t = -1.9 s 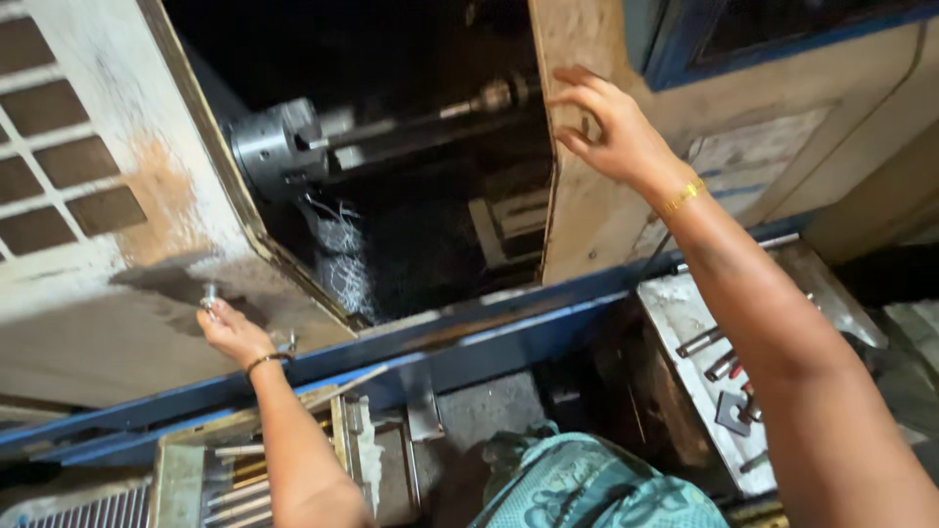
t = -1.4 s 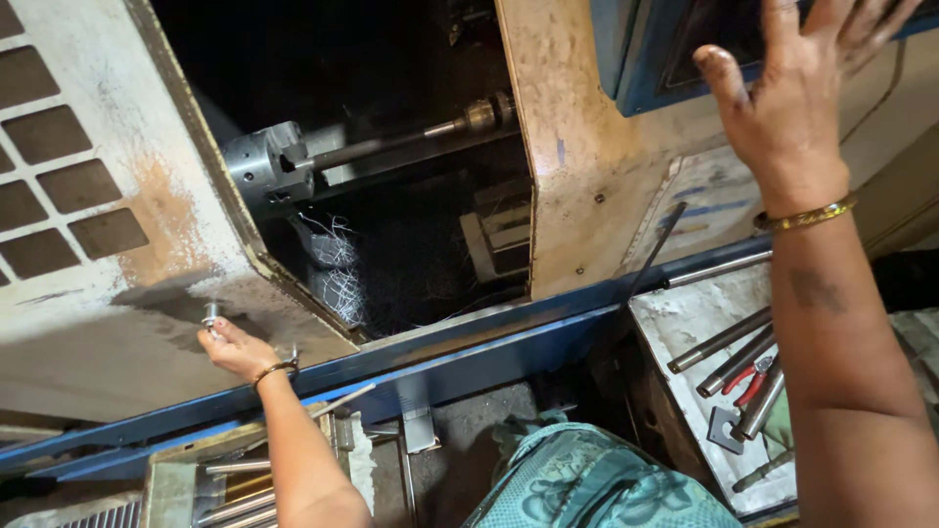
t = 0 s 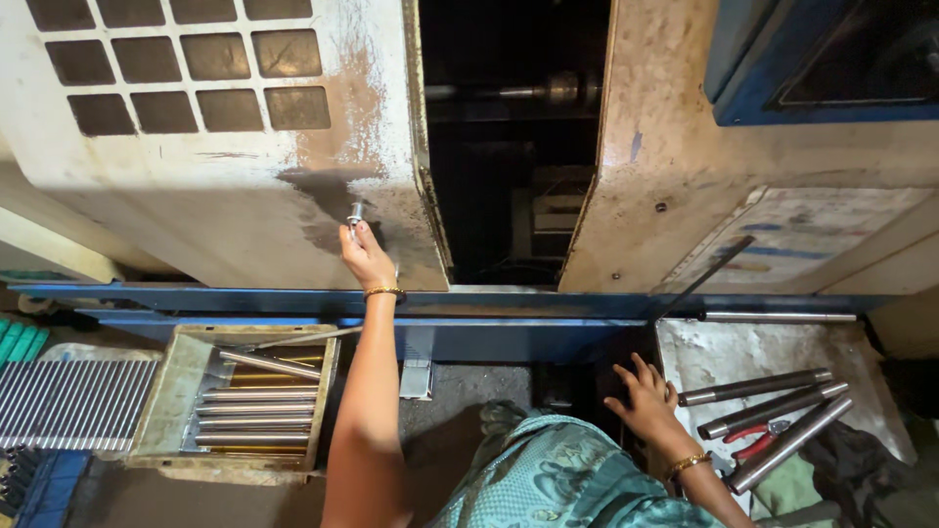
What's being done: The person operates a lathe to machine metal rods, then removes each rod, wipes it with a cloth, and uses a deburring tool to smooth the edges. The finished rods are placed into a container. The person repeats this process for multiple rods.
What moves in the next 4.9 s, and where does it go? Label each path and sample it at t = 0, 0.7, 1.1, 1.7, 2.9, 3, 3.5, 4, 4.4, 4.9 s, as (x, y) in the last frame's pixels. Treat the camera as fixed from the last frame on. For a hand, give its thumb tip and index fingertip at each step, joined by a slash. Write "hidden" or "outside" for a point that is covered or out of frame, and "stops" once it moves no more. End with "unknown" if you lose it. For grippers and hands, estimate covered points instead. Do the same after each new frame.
sliding lathe door with handle: (249, 154) (335, 157) (390, 167) (410, 165) (392, 150) stops
dark grey wiping cloth: (851, 469) (851, 469) (851, 469) (851, 469) (857, 449) (873, 440) outside (907, 388) (611, 390) (555, 371)
shiny machined metal tube: (789, 444) (789, 444) (789, 444) (789, 444) (789, 444) (789, 444) (789, 444) (789, 444) (789, 444) (809, 427)
left hand: (362, 221)/(364, 234) (448, 228)/(450, 239) (464, 222)/(467, 223) (473, 217)/(474, 219) (468, 217)/(470, 222) (469, 217)/(471, 223) (470, 219)/(468, 213) (592, 361)/(592, 354) (644, 360)/(660, 370) (573, 335)/(596, 333)
right hand: (605, 404)/(616, 366) (611, 426)/(613, 394) (644, 432)/(647, 402) (745, 453)/(758, 453) (913, 446)/(938, 443) outside outside outside (661, 383)/(641, 379) (736, 441)/(755, 442)

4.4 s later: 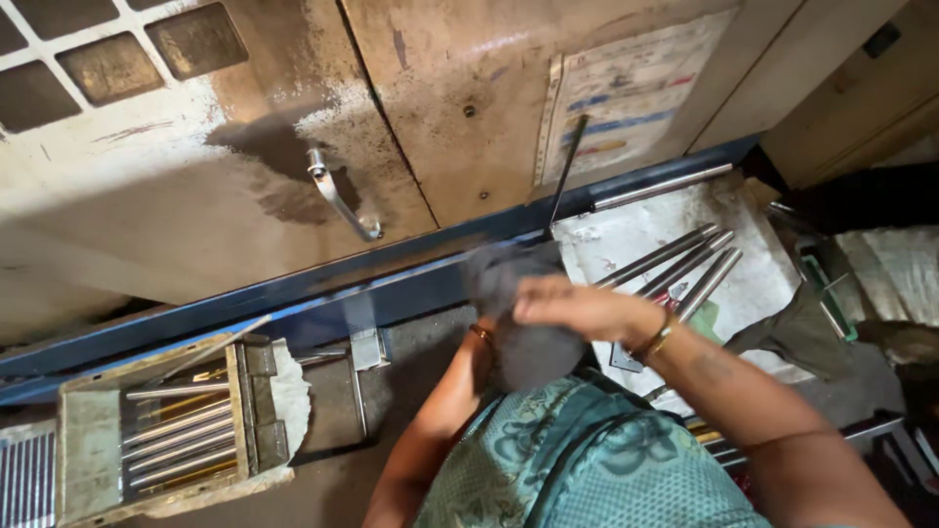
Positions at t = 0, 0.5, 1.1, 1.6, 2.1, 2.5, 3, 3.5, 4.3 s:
dark grey wiping cloth: (521, 315) (465, 313) (452, 334) (410, 356) (405, 380) (389, 407) (336, 402) (366, 338) (386, 359)
shiny machined metal tube: (704, 289) (702, 290) (719, 294) (693, 324) (496, 382) (354, 401) (319, 467) (307, 462) (285, 470)
left hand: (534, 280)/(554, 284) (456, 279)/(481, 269) (447, 297)/(471, 287) (390, 316)/(410, 299) (381, 340)/(397, 320) (362, 396)/(384, 374) (336, 395)/(348, 369) (336, 307)/(330, 297) (343, 327)/(364, 317)
right hand: (532, 301)/(520, 303) (651, 323)/(668, 318) (662, 332)/(695, 327) (679, 324)/(684, 319) (545, 407)/(549, 382) (462, 413)/(447, 369) (449, 455)/(425, 400) (458, 486)/(446, 419) (453, 438)/(443, 404)

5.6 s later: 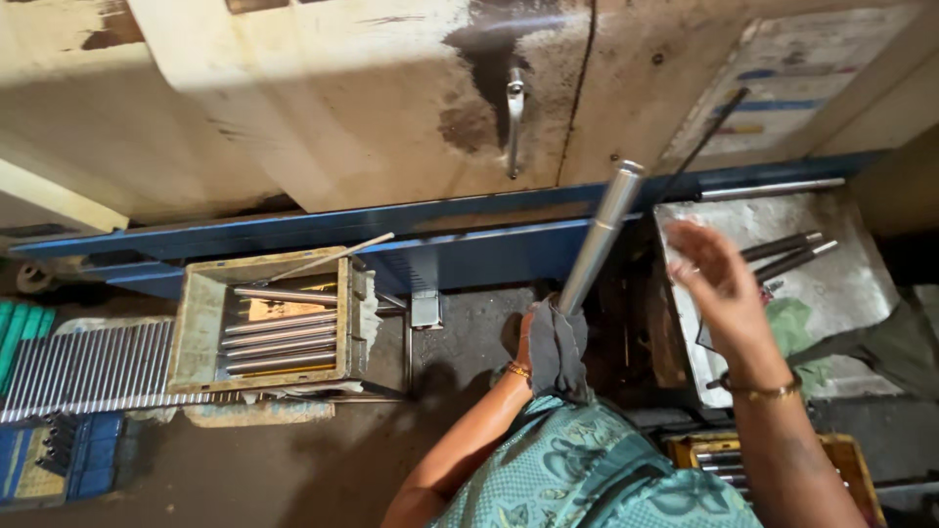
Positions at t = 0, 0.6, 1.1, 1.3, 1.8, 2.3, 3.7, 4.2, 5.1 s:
dark grey wiping cloth: (558, 349) (556, 344) (590, 274) (540, 294) (618, 323) (555, 359) (663, 273) (862, 272) (826, 285)
shiny machined metal tube: (596, 246) (679, 308) (629, 318) (597, 332) (536, 236) (589, 259) (614, 293) (579, 280) (563, 282)
left hand: (577, 320)/(569, 311) (576, 332)/(564, 320) (558, 268)/(564, 264) (546, 266)/(551, 263) (622, 321)/(622, 314) (583, 334)/(578, 326) (600, 252)/(620, 265) (562, 245)/(572, 257) (538, 249)/(552, 263)
right hand: (671, 274)/(678, 236) (881, 289)/(805, 301) (808, 366)/(746, 375) (770, 365)/(699, 353) (692, 312)/(643, 284) (620, 300)/(623, 261) (678, 291)/(681, 236) (885, 259)/outside (895, 335)/(869, 318)

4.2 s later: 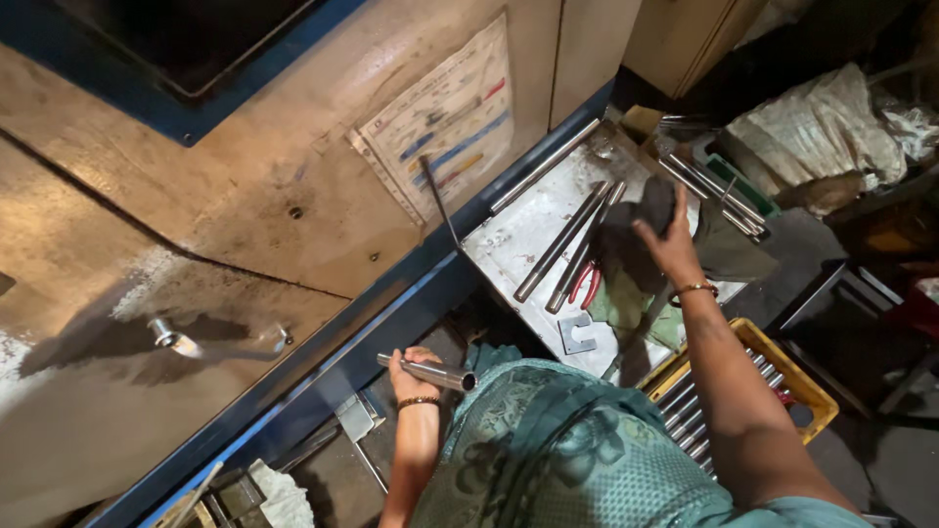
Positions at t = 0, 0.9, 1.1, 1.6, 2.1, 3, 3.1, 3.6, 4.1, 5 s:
shiny machined metal tube: (428, 371) (418, 379) (414, 379) (401, 398) (375, 424) (359, 458) (356, 457) (364, 450) (357, 450) (428, 445)
cleaning rod with olive-green rag: (729, 252) (729, 252) (711, 289) (695, 293) (600, 375) (535, 473) (533, 473) (590, 485) (583, 461) (458, 421)
left hand: (395, 347)/(408, 356) (378, 361)/(397, 369) (369, 372)/(387, 373) (358, 395)/(375, 396) (331, 417)/(350, 422) (312, 451)/(332, 450) (309, 454)/(330, 452) (311, 446)/(337, 441) (309, 445)/(332, 441) (417, 420)/(429, 429)
right hand: (648, 221)/(684, 188) (694, 277)/(671, 268) (706, 274)/(693, 269) (681, 292)/(673, 274) (621, 446)/(581, 419) outside/(499, 524) outside/(495, 523) outside/(439, 486) outside/(591, 496) outside/(353, 476)

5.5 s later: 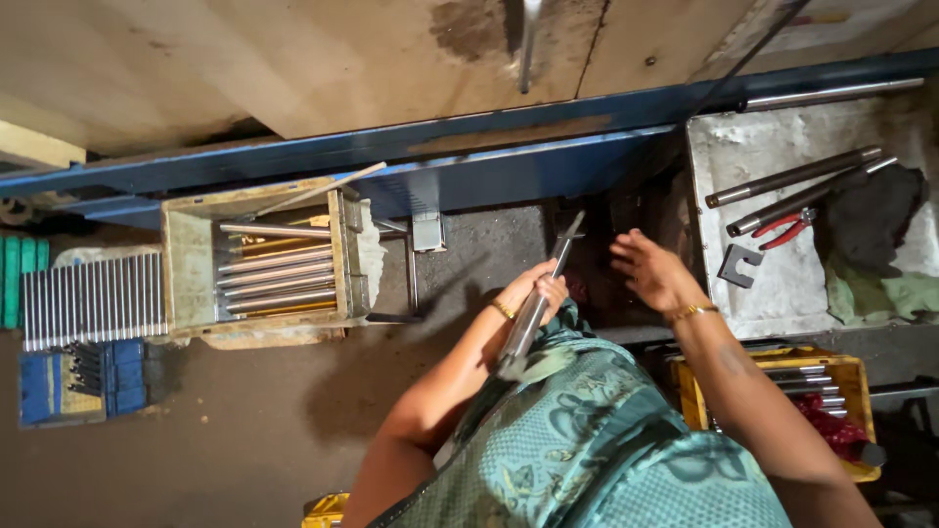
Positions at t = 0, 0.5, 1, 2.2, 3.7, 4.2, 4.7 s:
shiny machined metal tube: (536, 308) (555, 310) (484, 372) (531, 284) (582, 286) (593, 300) (576, 276)
cleaning rod with olive-green rag: (491, 389) (561, 299) (810, 187) (705, 310) (664, 332) (656, 351) (451, 283)
left hand: (555, 259)/(555, 277) (569, 275)/(572, 299) (514, 325)/(516, 346) (543, 290)/(545, 281) (596, 302)/(610, 287) (626, 299)/(602, 299) (556, 271)/(541, 284)
right hand: (629, 231)/(608, 242) (615, 190)/(604, 199) outside (727, 312)/(691, 280) (663, 334)/(680, 256) (641, 258)/(643, 223) (621, 313)/(628, 258)

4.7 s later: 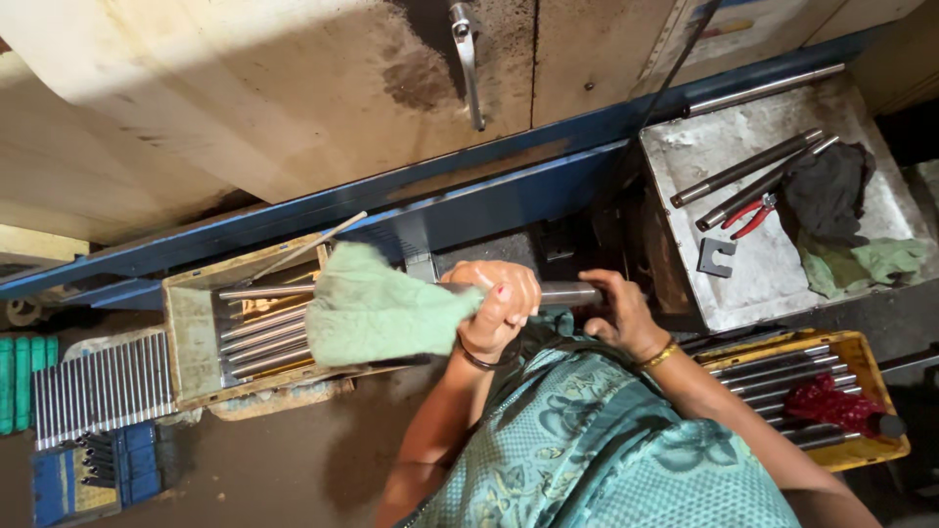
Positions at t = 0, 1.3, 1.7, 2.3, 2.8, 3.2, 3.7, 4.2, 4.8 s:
shiny machined metal tube: (536, 295) (443, 220) (477, 223) (507, 236) (526, 238) (550, 242) (612, 249) (613, 245) (630, 240)
cleaning rod with olive-green rag: (403, 308) (803, 268) (876, 279) (834, 235) (812, 237) (867, 190) stops
left hand: (505, 290)/(496, 304) (421, 203)/(434, 227) (437, 192)/(452, 219) (472, 208)/(479, 225) (490, 207)/(502, 223) (519, 206)/(528, 221) (583, 221)/(591, 233) (634, 259)/(630, 253) (624, 221)/(624, 222)
right hand: (587, 326)/(589, 275) outside/(929, 279) outside/(933, 233) (883, 205)/(879, 199) (848, 212)/(867, 191) (732, 169)/(729, 149) (614, 263)/(609, 243) (619, 249)/(612, 235) (634, 248)/(629, 227)

